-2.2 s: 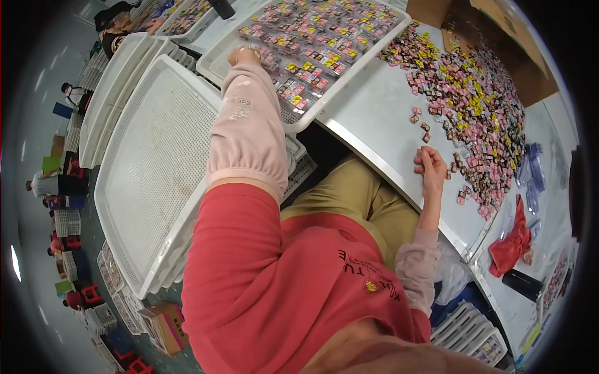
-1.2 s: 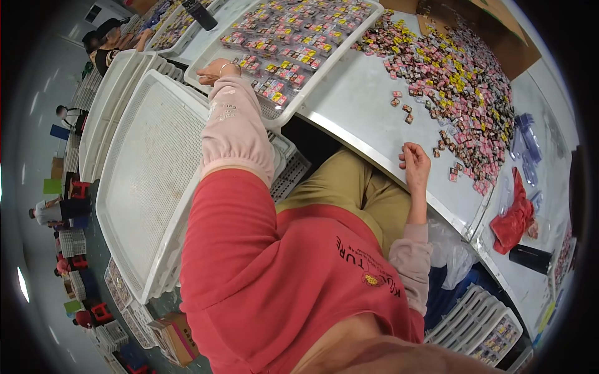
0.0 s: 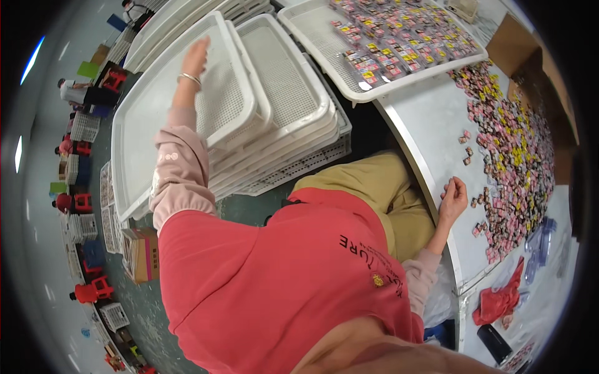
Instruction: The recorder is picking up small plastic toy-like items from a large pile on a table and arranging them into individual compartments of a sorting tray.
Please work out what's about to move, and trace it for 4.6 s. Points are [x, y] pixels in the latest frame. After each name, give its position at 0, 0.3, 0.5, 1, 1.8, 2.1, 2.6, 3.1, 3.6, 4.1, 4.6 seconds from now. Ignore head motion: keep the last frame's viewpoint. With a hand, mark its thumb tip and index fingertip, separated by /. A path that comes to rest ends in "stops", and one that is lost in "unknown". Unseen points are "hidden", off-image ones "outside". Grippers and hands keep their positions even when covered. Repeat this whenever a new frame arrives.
clear blister tray: hidden hidden hidden hidden [501, 273] [502, 273] [443, 190] [444, 178] stops
empty white perforated tray: [178, 112] [183, 105] [189, 95] [216, 81] stops
small brown toy packet: hidden hidden hidden hidden hidden hidden [467, 160] [462, 158] [439, 169] stops
left hand: [210, 39]/[203, 41] [258, 48]/[241, 38] [265, 39]/[249, 28] [364, 70]/[340, 48] [320, 65]/[324, 65] [345, 68]/[335, 64] [372, 93]/[355, 66] [434, 185]/[452, 160] [433, 178]/[453, 150] [432, 176]/[441, 167] [436, 174]/[448, 155]
right hand: [452, 181]/[452, 178] [451, 182]/[451, 179] [448, 181]/[449, 177] [445, 184]/[446, 181] [496, 281]/[497, 279] [503, 276]/[503, 281] [446, 192]/[448, 185] [457, 159]/[464, 161] [442, 168]/[444, 168] [470, 155]/[473, 148] [465, 134]/[463, 127]

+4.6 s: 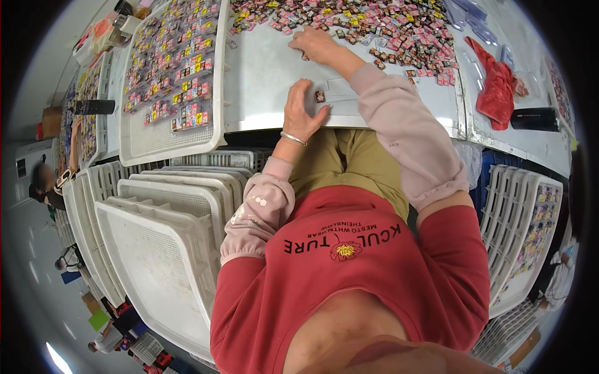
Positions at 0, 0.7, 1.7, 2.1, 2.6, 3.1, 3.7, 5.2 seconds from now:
clear blister tray: [338, 94] hidden [350, 91] [349, 92] [347, 91] [346, 89] [346, 89] [341, 91]
small pink toy packet: [295, 41] [323, 95] hidden hidden hidden hidden [330, 95] hidden
small yellow toy packet: hidden hidden hidden hidden hidden hidden [356, 39] [331, 92]
left hand: [325, 104]/[311, 82] [325, 106]/[321, 93] [334, 107]/[335, 92] [335, 110]/[336, 94] [333, 109]/[333, 93] [334, 108]/[333, 93] [326, 101]/[325, 88] [329, 110]/[331, 95]
right hand: [301, 43]/[293, 42] [327, 94]/[329, 91] [352, 38]/[354, 35] outside [349, 33]/[344, 23] [360, 43]/[354, 38] [356, 44]/[353, 36] [359, 60]/[360, 55]

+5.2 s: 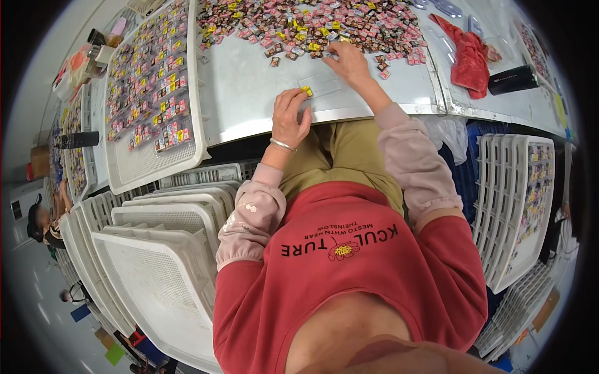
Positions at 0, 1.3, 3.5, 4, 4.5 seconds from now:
small gray toy packet: [329, 55] [311, 93] stops
small pink toy packet: hidden [386, 72] [318, 92] stops
small black toy packet: hidden hidden hidden [382, 45] [328, 90]
left hand: [307, 108]/[306, 93] [295, 101]/[291, 87] [276, 58]/[272, 52] [273, 94]/[274, 86] [320, 104]/[325, 93]
right hand: [330, 55]/[330, 50] [378, 78]/[383, 67] [395, 48]/[391, 42] [385, 51]/[382, 43] [330, 89]/[327, 87]

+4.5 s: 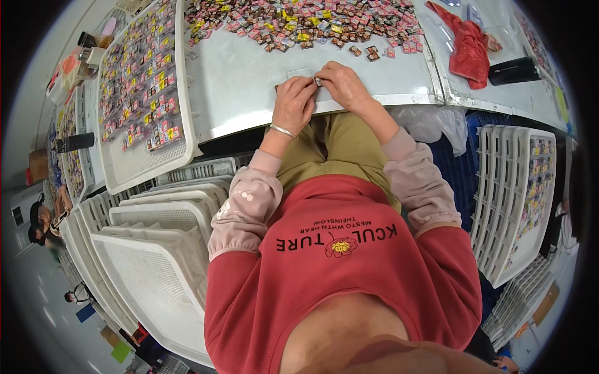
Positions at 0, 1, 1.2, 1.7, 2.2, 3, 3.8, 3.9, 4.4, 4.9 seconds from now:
small gray toy packet: hidden hidden hidden hidden [317, 43] [325, 76] [323, 78] stops
small yellow toy packet: hidden hidden hidden hidden hidden hidden [342, 68] [342, 68] [346, 63] [288, 77]
left hand: [311, 97]/[315, 85] [281, 93]/[278, 80] [278, 96]/[275, 84] [272, 92]/[267, 79] [301, 99]/[291, 79] [301, 99]/[294, 85] [318, 98]/[320, 76] [321, 97]/[319, 75] [269, 86]/[268, 72] [294, 100]/[294, 88]
right hand: [322, 80]/[318, 78] [330, 13]/[324, 3] [323, 20]/[317, 13] [346, 60]/[344, 54] [319, 44]/[316, 37] [323, 66]/[323, 63] [351, 68]/[342, 59] [366, 56]/[361, 47] [342, 65]/[342, 60] [287, 71]/[283, 65]

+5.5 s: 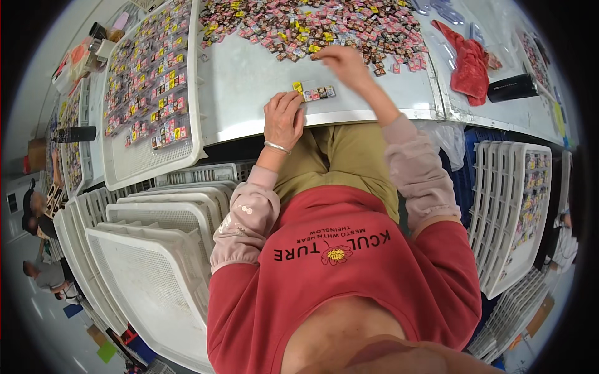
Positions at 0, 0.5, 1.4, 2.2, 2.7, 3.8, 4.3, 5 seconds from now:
clear blister tray: [309, 93] [310, 91] [309, 92] [308, 92] [314, 91] [310, 94] [302, 93] [197, 51]
small pink and brown toy packet: hidden hidden [341, 65] [306, 86] [310, 84] hidden [301, 84] hidden
small pink toy packet: hidden hidden hidden hidden [343, 18] [314, 83] [309, 82] hidden
left hand: [301, 110]/[302, 98] [294, 107]/[294, 92] [290, 97]/[284, 85] [302, 102]/[302, 89] [293, 94]/[293, 83] [312, 100]/[303, 79] [278, 95]/[268, 87] [181, 51]/[180, 48]
right hand: [324, 59]/[317, 56] [315, 49]/[307, 41] [338, 73]/[338, 59] [306, 82]/[310, 85] [340, 27]/[340, 21] [319, 85]/[316, 82] [332, 80]/[335, 75] [264, 28]/[263, 20]

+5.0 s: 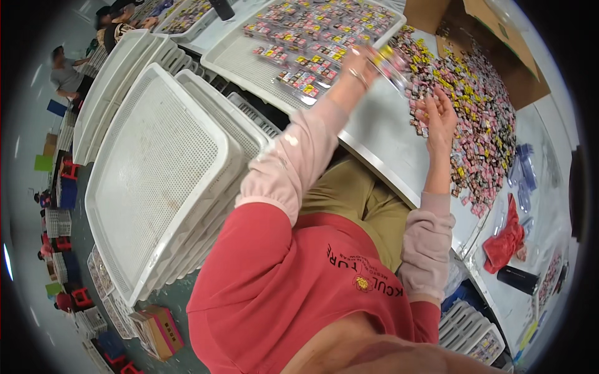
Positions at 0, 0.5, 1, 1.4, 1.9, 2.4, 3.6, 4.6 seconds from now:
clear blister tray: [388, 64] [274, 51] [272, 53] [279, 53] stops
left hand: [365, 47]/[367, 44] [259, 58]/[252, 57] [237, 58]/[243, 67] [244, 47]/[252, 54] [264, 72]/[262, 61] [348, 30]/[343, 19] [398, 141]/[399, 133] [385, 162]/[386, 157]
right hand: [429, 97]/[431, 91] [434, 167]/[434, 164] [431, 174]/[431, 170] [435, 178]/[434, 174] [433, 179]/[433, 176] [465, 186]/[467, 182] [403, 170]/[407, 169] [425, 144]/[428, 139]

